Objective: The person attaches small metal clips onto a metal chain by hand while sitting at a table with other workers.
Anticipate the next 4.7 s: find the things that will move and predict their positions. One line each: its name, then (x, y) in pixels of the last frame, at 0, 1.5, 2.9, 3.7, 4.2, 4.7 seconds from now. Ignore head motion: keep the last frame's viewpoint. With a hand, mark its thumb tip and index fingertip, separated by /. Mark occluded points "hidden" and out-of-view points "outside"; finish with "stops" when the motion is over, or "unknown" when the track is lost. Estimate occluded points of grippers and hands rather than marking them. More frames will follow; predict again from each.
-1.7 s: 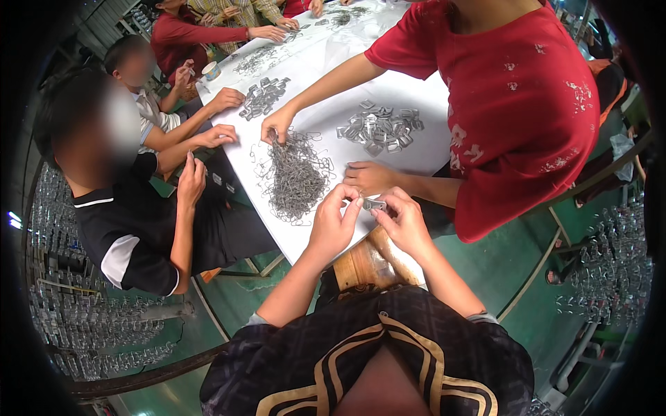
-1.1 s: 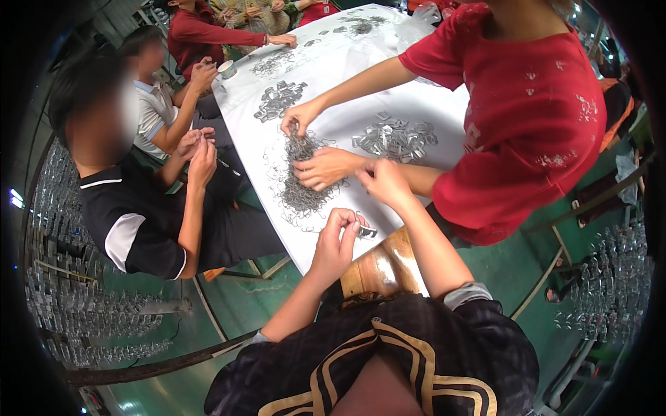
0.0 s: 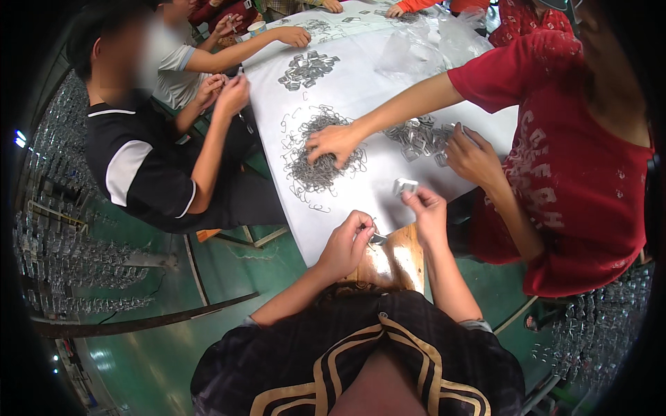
chain of metal buckles and hooks: (377, 238) (404, 218) (387, 221) (397, 227) (408, 223) (420, 226)
slotted metal buckle: (405, 188) (406, 212) (388, 221) hidden hidden hidden
slotted metal buckle: hidden hidden hidden (423, 177) (424, 198) (430, 211)
left hand: (369, 230)/(366, 230) (308, 180)/(307, 181) (375, 212)/(377, 212) (389, 214)/(389, 212) (403, 214)/(402, 211) (399, 215)/(400, 207)
right hand: (404, 193)/(402, 190) (406, 219)/(408, 216) (430, 170)/(442, 161) (429, 170)/(426, 164) (426, 206)/(427, 175) (435, 217)/(436, 190)

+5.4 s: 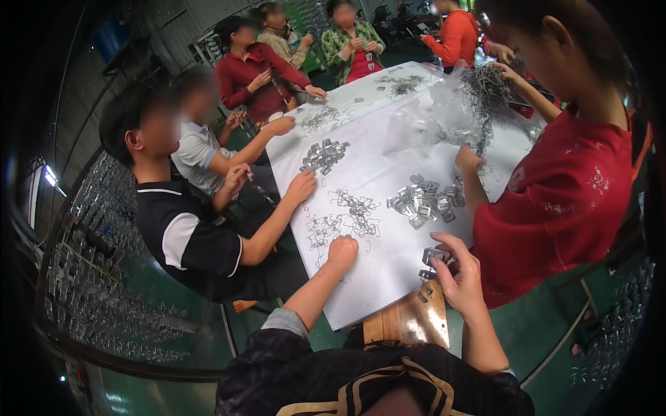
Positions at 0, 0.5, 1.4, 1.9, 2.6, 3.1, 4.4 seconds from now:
chain of metal buckles and hooks: (429, 270) (420, 258) (405, 277) (397, 289) (410, 305) (422, 301) (439, 294)
slotted metal buckle: (434, 256) (420, 250) (408, 265) (398, 285) (411, 305) (426, 294) hidden
slotted metal buckle: hidden hidden hidden hidden hidden (429, 245) (446, 287)
small wire hook: hidden (397, 245) (399, 259) hidden hidden hidden hidden
left hand: (350, 248)/(349, 247) (392, 251)/(389, 247) (395, 261)/(392, 257) (384, 280)/(383, 276) (397, 299)/(397, 297) (415, 289)/(414, 285) (345, 237)/(345, 238)
right hand: (436, 262)/(433, 239) (421, 258)/(423, 231) (410, 272)/(418, 242) (439, 236)/(448, 223) (450, 218)/(452, 217) (430, 250)/(427, 233) (450, 295)/(453, 269)

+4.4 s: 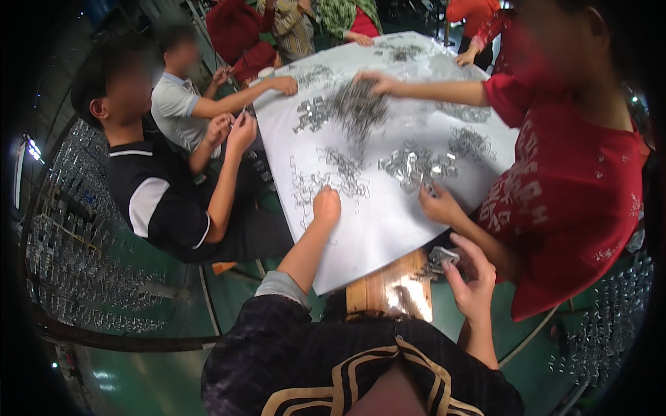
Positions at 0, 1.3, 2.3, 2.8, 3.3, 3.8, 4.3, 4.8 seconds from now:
chain of metal buckles and hooks: (436, 264) (440, 257) (429, 271) (428, 271) (422, 265) (424, 260) (422, 255) (445, 252)
slotted metal buckle: (443, 257) (447, 250) (431, 270) (429, 271) (424, 263) hidden hidden hidden
slotted metal buckle: hidden hidden hidden (409, 187) (429, 220) (433, 247) (443, 243) (458, 241)
left hand: (333, 197)/(333, 198) (431, 256)/(428, 253) (418, 268)/(422, 264) (418, 270)/(421, 265) (416, 261)/(416, 256) (415, 263)/(416, 258) (399, 237)/(404, 231) (349, 189)/(347, 192)
right hand: (446, 266)/(452, 239) (448, 259)/(458, 229) (415, 191)/(421, 178) (413, 190)/(418, 185) (426, 227)/(430, 230) (433, 256)/(436, 251) (444, 251)/(451, 248) (460, 248)/(465, 246)

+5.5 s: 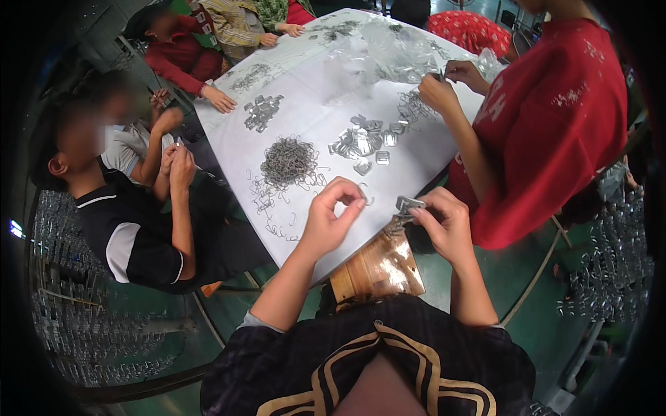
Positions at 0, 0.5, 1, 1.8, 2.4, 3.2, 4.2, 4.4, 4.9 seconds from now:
chain of metal buckles and hooks: (401, 217) (396, 236) (377, 242) (394, 249) (390, 233) (390, 233) (400, 238) stops
slotted metal buckle: (410, 205) (402, 217) (378, 240) (397, 248) hidden hidden hidden hidden hidden
slotted metal buckle: hidden hidden hidden (387, 171) (392, 212) (402, 219) stops
small wire hook: (367, 194) (392, 203) hidden hidden hidden hidden hidden hidden hidden
left hand: (361, 203)/(358, 200) (387, 216)/(387, 211) (364, 240)/(365, 235) (381, 245)/(383, 239) (381, 237)/(380, 230) (290, 199)/(289, 199) (313, 206)/(314, 208) (321, 210)/(319, 213) (371, 210)/(370, 208)
right hand: (415, 211)/(419, 207) (404, 225)/(405, 218) (356, 178)/(362, 161) (387, 174)/(384, 162) (394, 221)/(385, 191) (408, 224)/(401, 198) (416, 230)/(411, 202) (413, 230)/(407, 201) (411, 224)/(409, 191)

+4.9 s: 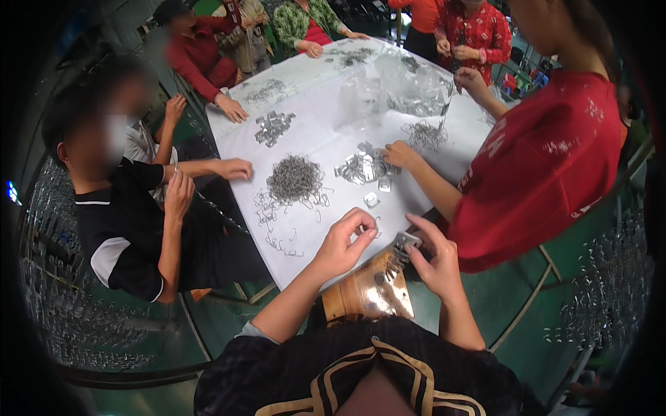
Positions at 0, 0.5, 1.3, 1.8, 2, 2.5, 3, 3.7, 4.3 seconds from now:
chain of metal buckles and hooks: (395, 260) (392, 258) (380, 279) (381, 271) (390, 259) (378, 247) (368, 247) (397, 254) (395, 241)
slotted metal buckle: (406, 243) (401, 244) (384, 275) (383, 267) (391, 257) hidden hidden hidden hidden
slotted metal buckle: (370, 200) (370, 200) (368, 198) (382, 201) (398, 220) (393, 220) (401, 224) (455, 216) (443, 214)
small wire hook: (376, 226) (393, 231) hidden hidden hidden hidden hidden hidden hidden
left hand: (372, 233)/(371, 230) (389, 242)/(387, 238) (370, 272)/(368, 267) (367, 261)/(369, 256) (380, 250)/(378, 245) (371, 241)/(371, 231) (319, 206)/(325, 198) (304, 212)/(306, 210) (310, 206)/(313, 204)
right hand: (409, 248)/(410, 217) (401, 251)/(403, 215) (366, 207)/(371, 200) (389, 209)/(388, 207) (403, 230)/(407, 228) (399, 237)/(404, 236) (429, 252)/(433, 246) (482, 249)/(490, 235) (463, 241)/(466, 238)

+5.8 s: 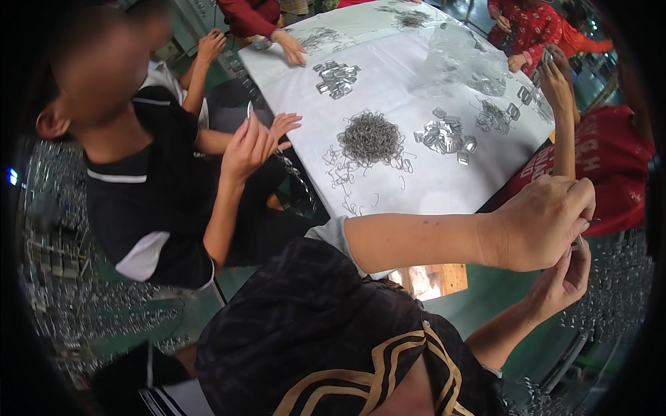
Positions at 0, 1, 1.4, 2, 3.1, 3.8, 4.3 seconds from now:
chain of metal buckles and hooks: (578, 243) (533, 342) (499, 371) (361, 323) (382, 287) stops
slotted metal buckle: (579, 241) (561, 320) (507, 363) (361, 322) hidden hidden hidden
slotted metal buckle: hidden hidden hidden hidden (392, 268) (391, 275) (386, 284)
small wire hook: (591, 220) (585, 313) (517, 345) hidden hidden hidden hidden
left hand: (581, 225)/(580, 214) (568, 321)/(572, 314) (505, 357)/(504, 347) (344, 318)/(341, 316) (379, 280)/(378, 277) (374, 277)/(375, 273) (343, 187)/(341, 185)
right hand: (562, 244)/(567, 238) (573, 311)/(571, 299) (472, 220)/(468, 217) (431, 156)/(437, 140) (396, 273)/(393, 267) (395, 278)/(391, 272) (389, 290)/(387, 284)

